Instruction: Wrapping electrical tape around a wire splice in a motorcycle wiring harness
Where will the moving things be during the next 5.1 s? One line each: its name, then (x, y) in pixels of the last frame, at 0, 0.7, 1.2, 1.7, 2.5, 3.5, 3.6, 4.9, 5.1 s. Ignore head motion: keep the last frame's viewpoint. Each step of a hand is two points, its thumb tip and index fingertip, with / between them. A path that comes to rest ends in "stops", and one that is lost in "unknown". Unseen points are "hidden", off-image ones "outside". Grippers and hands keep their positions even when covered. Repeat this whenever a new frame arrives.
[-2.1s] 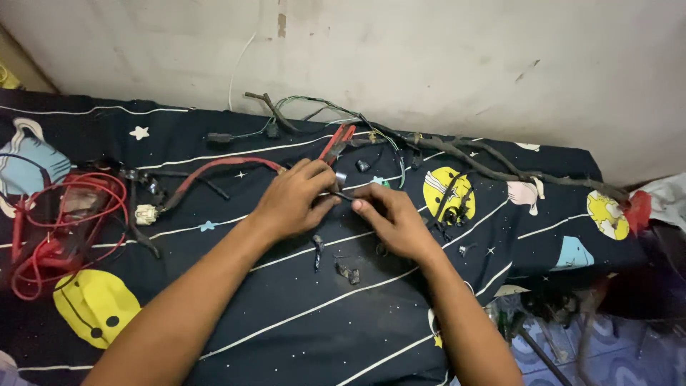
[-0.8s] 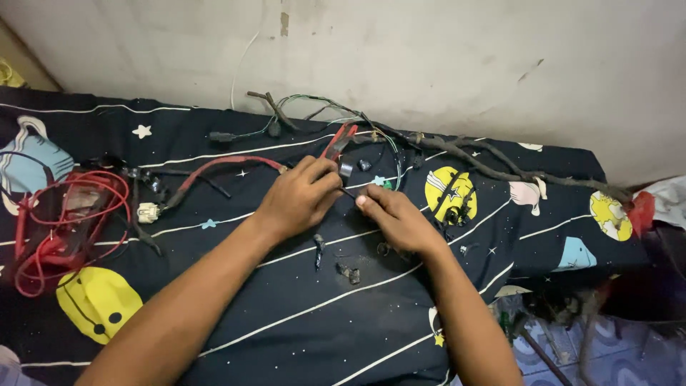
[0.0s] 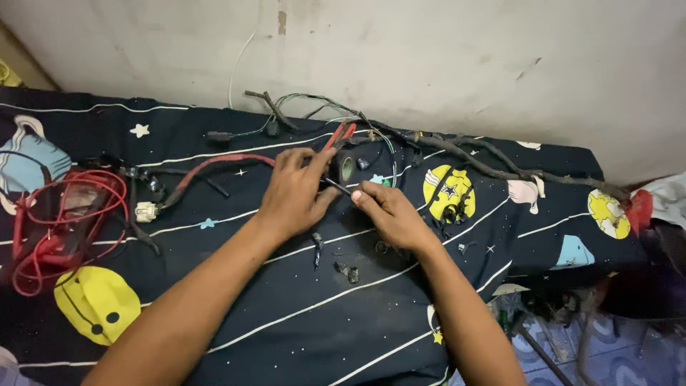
black electrical tape roll: (343, 168) (345, 172) (351, 179) (358, 183) (347, 196) (335, 198) (334, 199) (362, 185) (356, 191)
left hand: (332, 191)/(333, 152) (332, 192)/(345, 157) (342, 201)/(359, 171) (345, 195)/(348, 167) (337, 195)/(348, 179) (335, 214)/(336, 186) (334, 210)/(337, 186) (338, 202)/(337, 195) (336, 200)/(338, 188)
right hand: (357, 195)/(354, 206) (352, 197)/(361, 212) (358, 193)/(360, 207) (372, 186)/(366, 194) (365, 187)/(363, 198) (362, 191)/(358, 194) (362, 191)/(358, 195) (377, 193)/(372, 187) (364, 218)/(365, 169)

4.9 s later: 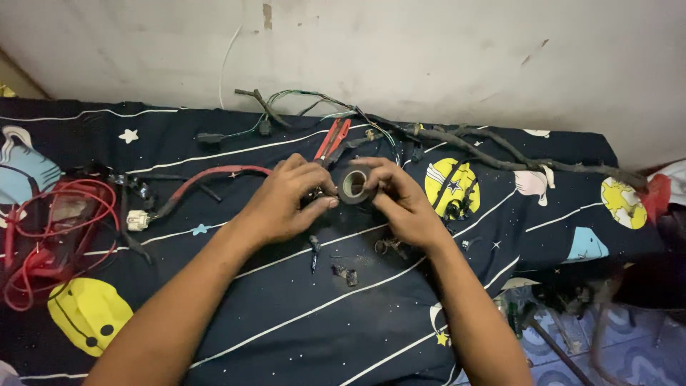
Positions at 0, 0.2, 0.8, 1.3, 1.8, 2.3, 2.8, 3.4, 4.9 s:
black electrical tape roll: (356, 184) (350, 191) (367, 191) (355, 222) (331, 221) (326, 220) (345, 208) (353, 189) (323, 218)
left hand: (332, 203)/(331, 196) (330, 201)/(332, 188) (341, 204)/(342, 196) (331, 195)/(332, 194) (322, 193)/(325, 193) (324, 193)/(325, 189) (326, 208)/(327, 196) (336, 212)/(336, 202) (325, 196)/(325, 195)
right hand: (373, 193)/(367, 187) (358, 220)/(359, 168) (354, 220)/(365, 162) (339, 248)/(346, 200) (343, 230)/(322, 217) (340, 227)/(325, 220) (355, 203)/(352, 192) (348, 196)/(348, 169) (327, 238)/(329, 228)

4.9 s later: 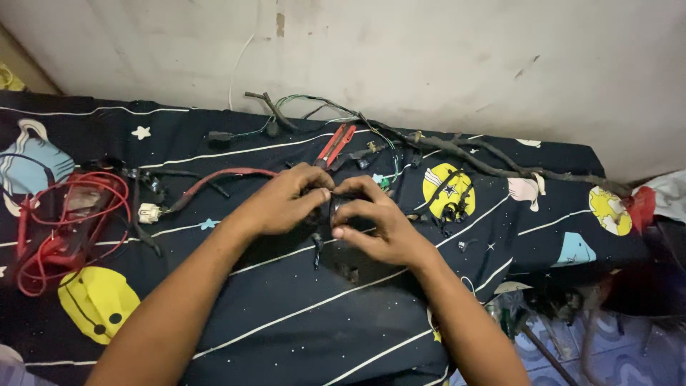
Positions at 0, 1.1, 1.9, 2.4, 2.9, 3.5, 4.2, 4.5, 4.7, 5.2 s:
black electrical tape roll: (331, 213) (346, 198) (319, 168) (316, 188) (314, 195) (313, 192) (305, 195) (310, 189) (313, 186) (320, 176)
motorcycle wiring harness: (333, 194) (346, 188) (324, 151) (331, 169) (336, 183) (338, 181) (335, 188) (335, 188) (329, 182) (328, 177)
left hand: (333, 193)/(331, 193) (338, 195)/(339, 185) (308, 158)/(311, 147) (313, 172)/(316, 167) (319, 179)/(320, 172) (317, 180)/(320, 172) (318, 187)/(321, 181) (319, 189)/(319, 184) (317, 186)/(319, 180) (319, 179)/(321, 172)
right hand: (334, 232)/(336, 222) (356, 196)/(353, 192) (336, 157)/(331, 140) (357, 176)/(348, 166) (349, 202)/(360, 192) (339, 205)/(361, 190) (356, 199)/(374, 196) (346, 191)/(365, 187) (343, 192)/(335, 174) (335, 184)/(336, 175)

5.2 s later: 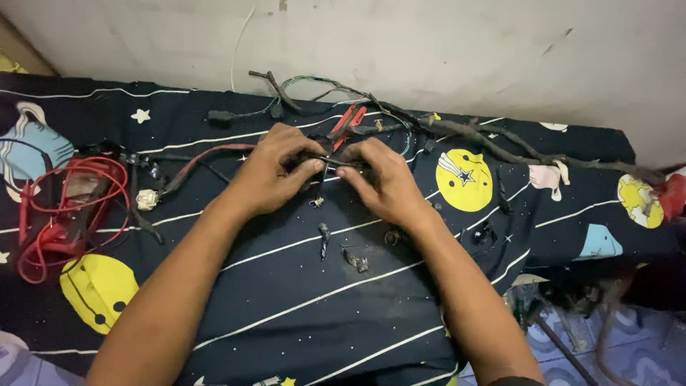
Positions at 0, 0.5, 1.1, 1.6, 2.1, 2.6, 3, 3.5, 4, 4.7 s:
black electrical tape roll: (324, 161) (325, 156) (327, 150) (330, 146) (330, 148) (337, 144) (338, 142) (338, 142) (341, 146) (358, 154)
motorcycle wiring harness: (333, 162) (338, 158) (335, 166) (336, 164) (334, 164) (338, 163) (338, 164) (338, 164) (335, 163) (351, 174)
left hand: (323, 164)/(325, 157) (325, 168)/(326, 158) (322, 170)/(320, 163) (321, 170)/(322, 165) (325, 169)/(323, 162) (325, 166)/(330, 156) (324, 167)/(327, 160) (325, 166)/(325, 159) (326, 163)/(324, 149) (347, 171)/(338, 171)
right hand: (340, 170)/(341, 159) (348, 165)/(351, 155) (351, 166)/(348, 178) (343, 170)/(341, 165) (339, 174)/(336, 162) (347, 166)/(341, 167) (346, 167)/(349, 151) (346, 170)/(349, 164) (349, 166)/(350, 167) (354, 151)/(372, 131)

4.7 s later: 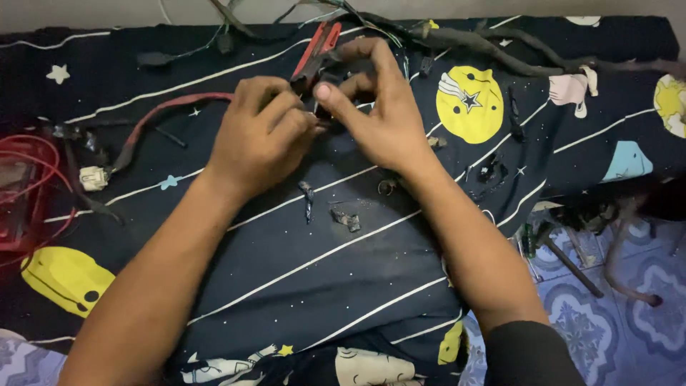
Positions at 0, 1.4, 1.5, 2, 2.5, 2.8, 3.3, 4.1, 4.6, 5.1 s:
black electrical tape roll: (327, 94) (333, 98) (330, 103) (315, 133) (304, 134) (298, 128) (315, 123) (309, 98) (317, 92) (332, 93)
motorcycle wiring harness: (323, 121) (307, 112) (304, 106) (291, 105) (289, 105) (293, 100) (307, 107) (311, 116) (314, 118) (316, 126)
left hand: (317, 118)/(305, 119) (302, 119)/(301, 101) (296, 115)/(306, 97) (282, 103)/(293, 99) (285, 99)/(288, 107) (290, 107)/(284, 106) (298, 123)/(292, 105) (300, 124)/(297, 112) (304, 115)/(293, 118) (310, 123)/(300, 127)
right hand: (321, 90)/(342, 59) (323, 142)/(325, 60) (317, 144)/(320, 67) (330, 144)/(295, 121) (340, 136)/(289, 132) (327, 148)/(299, 105) (327, 110)/(323, 107) (326, 118)/(329, 122) (336, 96)/(326, 81) (317, 118)/(322, 70)

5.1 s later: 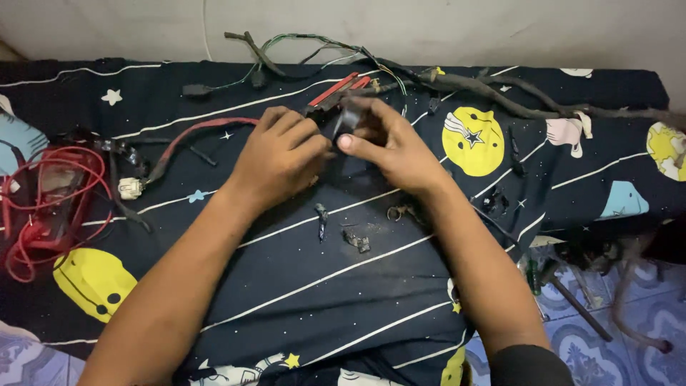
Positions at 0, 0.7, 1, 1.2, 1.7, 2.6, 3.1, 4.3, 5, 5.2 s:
black electrical tape roll: (349, 123) (355, 132) (347, 135) (342, 142) (344, 154) (314, 158) (304, 148) (298, 147) (302, 151) (302, 152)
motorcycle wiring harness: (333, 151) (329, 142) (329, 147) (327, 149) (325, 141) (316, 128) (324, 126) (336, 132) (321, 138) (321, 136)
left hand: (329, 148)/(319, 151) (323, 146)/(329, 123) (320, 143)/(327, 129) (323, 146)/(320, 135) (314, 146)/(323, 138) (309, 141)/(310, 129) (300, 134)/(299, 120) (298, 142)/(298, 128) (303, 150)/(306, 139) (304, 149)/(306, 135)
right hand: (336, 144)/(342, 104) (342, 173)/(347, 101) (332, 176)/(345, 104) (334, 177)/(337, 107) (340, 185)/(333, 123) (336, 153)/(318, 133) (354, 138)/(360, 125) (391, 148)/(391, 126) (335, 145)/(332, 134) (336, 140)/(337, 131)

